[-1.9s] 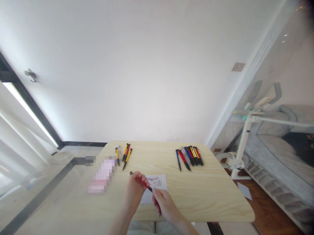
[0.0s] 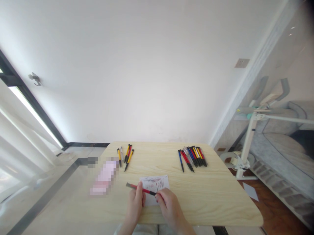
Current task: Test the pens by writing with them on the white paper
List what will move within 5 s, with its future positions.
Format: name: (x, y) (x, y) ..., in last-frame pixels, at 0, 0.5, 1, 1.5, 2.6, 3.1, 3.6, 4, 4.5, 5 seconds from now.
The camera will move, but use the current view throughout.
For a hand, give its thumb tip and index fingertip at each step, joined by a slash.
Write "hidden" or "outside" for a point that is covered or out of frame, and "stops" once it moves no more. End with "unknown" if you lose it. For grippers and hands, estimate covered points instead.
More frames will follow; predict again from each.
red pen barrel: (138, 188) (138, 188) (138, 188) (138, 188) (138, 188) (137, 188) (136, 189) (140, 186) (143, 189) (144, 190)
black pen grip and tip: (154, 194) (153, 195) (155, 194) (156, 194) (154, 193) (156, 191) (157, 190) (158, 188) stops
left hand: (141, 183)/(142, 203) (141, 184)/(143, 203) (141, 183)/(143, 203) (141, 184)/(143, 203) (141, 184)/(143, 203) (140, 184)/(143, 202) (140, 184)/(145, 198) (144, 182)/(151, 186) (147, 185)/(151, 186) (149, 186)/(152, 187)
right hand: (158, 196)/(156, 202) (158, 195)/(156, 200) (157, 197)/(157, 199) (157, 197)/(157, 196) (160, 194)/(157, 199) (160, 195)/(158, 192) (161, 194)/(159, 190) (161, 189)/(160, 186) (160, 192)/(156, 188) (162, 192)/(159, 187)

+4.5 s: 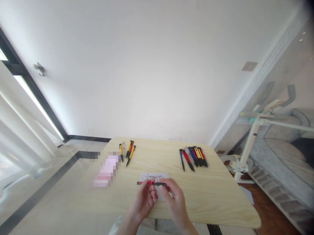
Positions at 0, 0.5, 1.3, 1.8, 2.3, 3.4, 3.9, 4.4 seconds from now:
red pen barrel: (146, 183) (146, 184) (146, 184) (145, 183) (145, 183) (146, 183) (146, 183) (139, 178)
black pen grip and tip: (161, 184) (163, 184) (167, 183) (168, 183) (171, 183) hidden hidden (150, 198)
thin pen ink refill: hidden hidden (157, 184) (157, 184) (155, 185) (160, 186) (160, 186) (149, 178)
left hand: (150, 180)/(153, 181) (152, 181)/(154, 182) (151, 181)/(153, 181) (151, 181)/(152, 182) (150, 181)/(151, 182) (152, 182)/(154, 182) (152, 181)/(154, 182) (142, 176)/(143, 176)
right hand: (163, 187)/(159, 183) (165, 187)/(162, 183) (170, 186)/(168, 182) (171, 187)/(169, 182) (172, 187)/(172, 187) (165, 189)/(162, 188) (169, 187)/(167, 192) (165, 191)/(162, 191)

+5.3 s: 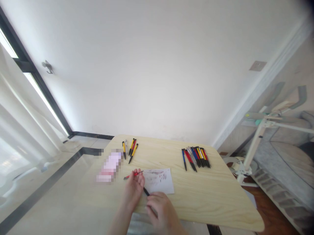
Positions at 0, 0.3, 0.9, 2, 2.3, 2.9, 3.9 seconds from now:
red pen barrel: (132, 176) (132, 176) (136, 174) (140, 174) (139, 175) (142, 176) (140, 175)
black pen grip and tip: (147, 193) (156, 186) (159, 187) (171, 178) (173, 183) (171, 181) (165, 179)
thin pen ink refill: (142, 172) (143, 172) (150, 172) (153, 175) (151, 178) stops
left hand: (135, 173)/(136, 171) (136, 173)/(137, 171) (143, 172)/(144, 169) (147, 173)/(147, 171) (145, 173)/(145, 171) (149, 175)/(150, 172) (146, 174)/(147, 172)
right hand: (149, 209)/(145, 211) (157, 199)/(152, 199) (161, 197)/(156, 197) (170, 185)/(166, 184) (170, 189)/(167, 189) (171, 187)/(167, 188) (166, 182)/(163, 182)

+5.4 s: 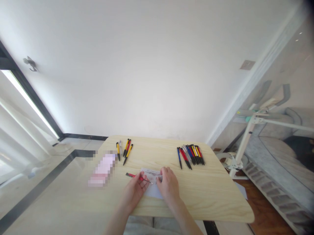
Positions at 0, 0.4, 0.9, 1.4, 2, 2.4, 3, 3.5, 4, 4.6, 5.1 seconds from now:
red pen barrel: (135, 177) (135, 177) (136, 176) (137, 177) (135, 176) (135, 176) (135, 176) (138, 175) (139, 175) (142, 173) (142, 175)
thin pen ink refill: (148, 181) (148, 181) (150, 182) (152, 184) (158, 181) (155, 178) (159, 180) stops
left hand: (141, 175)/(143, 174) (141, 175)/(143, 174) (142, 175)/(144, 174) (144, 176)/(148, 176) (138, 173)/(143, 175) (138, 173)/(142, 176) (139, 173)/(143, 176) (144, 174)/(147, 180) (143, 172)/(147, 180) (147, 171)/(145, 177) (146, 176)/(140, 185)
right hand: (162, 178)/(161, 175) (163, 178)/(163, 176) (167, 180)/(165, 180) (160, 186)/(158, 188) (168, 185)/(167, 189) (163, 183)/(162, 185) (167, 179)/(162, 178) (157, 182)/(151, 182) (156, 184)/(155, 185) (166, 180)/(167, 178) (155, 182)/(155, 183)

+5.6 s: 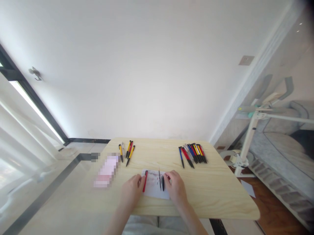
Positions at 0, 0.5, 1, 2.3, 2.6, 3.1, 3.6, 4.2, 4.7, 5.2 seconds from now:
red pen barrel: (145, 181) (145, 177) (143, 179) (151, 177) (148, 176) (143, 171) (143, 170) (142, 171) (150, 174) (135, 169)
thin pen ink refill: (160, 180) (160, 180) (160, 180) (160, 180) (160, 180) (158, 179) (158, 178) (160, 155) (161, 168) (139, 163)
left hand: (144, 177)/(141, 186) (147, 177)/(143, 184) (146, 178)/(142, 184) (153, 178)/(155, 177) (150, 176)/(151, 176) (145, 171)/(144, 172) (145, 170)/(145, 172) (144, 171)/(144, 171) (152, 175)/(153, 174) (137, 169)/(136, 169)
right hand: (164, 175)/(163, 177) (169, 179)/(166, 176) (156, 181)/(154, 182) (156, 181)/(157, 181) (157, 179)/(157, 173) (160, 171)/(162, 173) (159, 170)/(161, 173) (162, 162)/(159, 163) (159, 173)/(158, 172) (170, 182)/(169, 176)

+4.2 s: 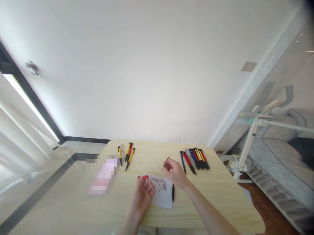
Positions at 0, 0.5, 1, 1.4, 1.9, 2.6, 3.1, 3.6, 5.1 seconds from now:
red pen barrel: (143, 177) (152, 181) (135, 176) (130, 177) (129, 179) (132, 180) (141, 181) stops
black pen grip and tip: (173, 193) (173, 193) (174, 191) (168, 199) (168, 199) (168, 199) (168, 199) hidden hidden
thin pen ink refill: (166, 163) (168, 179) (143, 172) (138, 175) (134, 178) (139, 180) (151, 180) stops
white paper with scribbles: (160, 192) (160, 192) (160, 192) (150, 193) (147, 190) (155, 191) stops
left hand: (145, 177)/(145, 177) (154, 182)/(155, 181) (138, 175)/(137, 175) (133, 179)/(132, 178) (131, 180)/(130, 180) (136, 180)/(135, 181) (144, 182)/(145, 182) stops
right hand: (164, 169)/(162, 169) (162, 181)/(161, 180) (172, 190)/(171, 183) (150, 190)/(149, 192) (148, 190)/(148, 192) (158, 183)/(156, 184) (163, 176)/(164, 175) (163, 176)/(164, 176) (165, 179)/(166, 177)

